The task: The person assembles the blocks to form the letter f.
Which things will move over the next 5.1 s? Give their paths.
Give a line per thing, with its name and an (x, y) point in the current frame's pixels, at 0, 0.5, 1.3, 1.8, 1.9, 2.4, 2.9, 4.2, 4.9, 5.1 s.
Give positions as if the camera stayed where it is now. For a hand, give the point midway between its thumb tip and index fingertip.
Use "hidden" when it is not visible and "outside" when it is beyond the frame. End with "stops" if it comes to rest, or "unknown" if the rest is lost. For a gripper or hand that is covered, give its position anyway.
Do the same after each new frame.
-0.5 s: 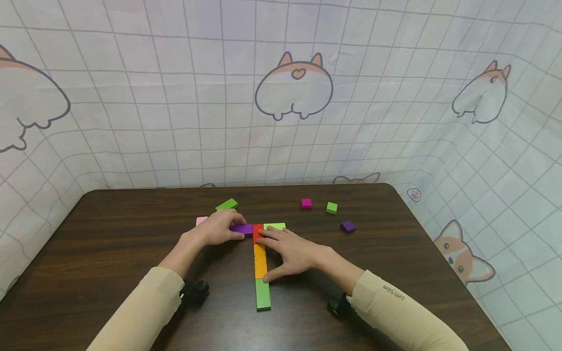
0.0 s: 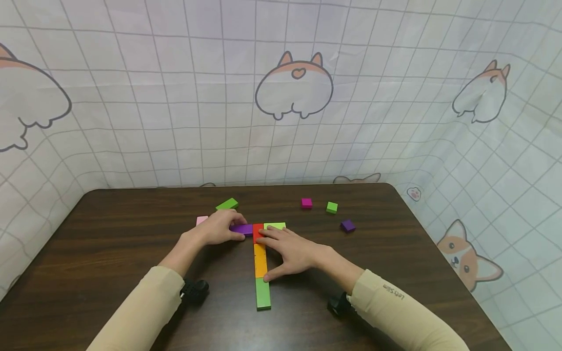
long light pink block: (200, 220) (200, 220) (200, 220) (200, 220) (200, 220) (203, 229) (203, 230) (201, 222) (212, 216) (214, 215)
left hand: (247, 230) (242, 228) (220, 222) (210, 222) (209, 222) (208, 225) (207, 225) (207, 220) (217, 214) (219, 213)

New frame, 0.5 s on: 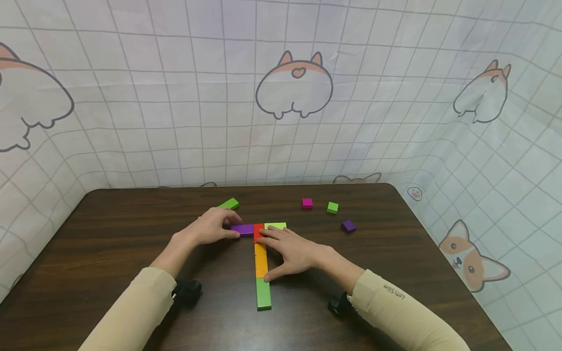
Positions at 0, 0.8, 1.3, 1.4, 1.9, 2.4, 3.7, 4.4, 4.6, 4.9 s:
long light pink block: (201, 220) (201, 220) (201, 220) (201, 220) (202, 225) (202, 226) (200, 219) (211, 213) (214, 212) (220, 209)
left hand: (242, 227) (220, 220) (210, 220) (209, 220) (208, 223) (207, 223) (207, 218) (217, 213) (219, 211) (225, 210)

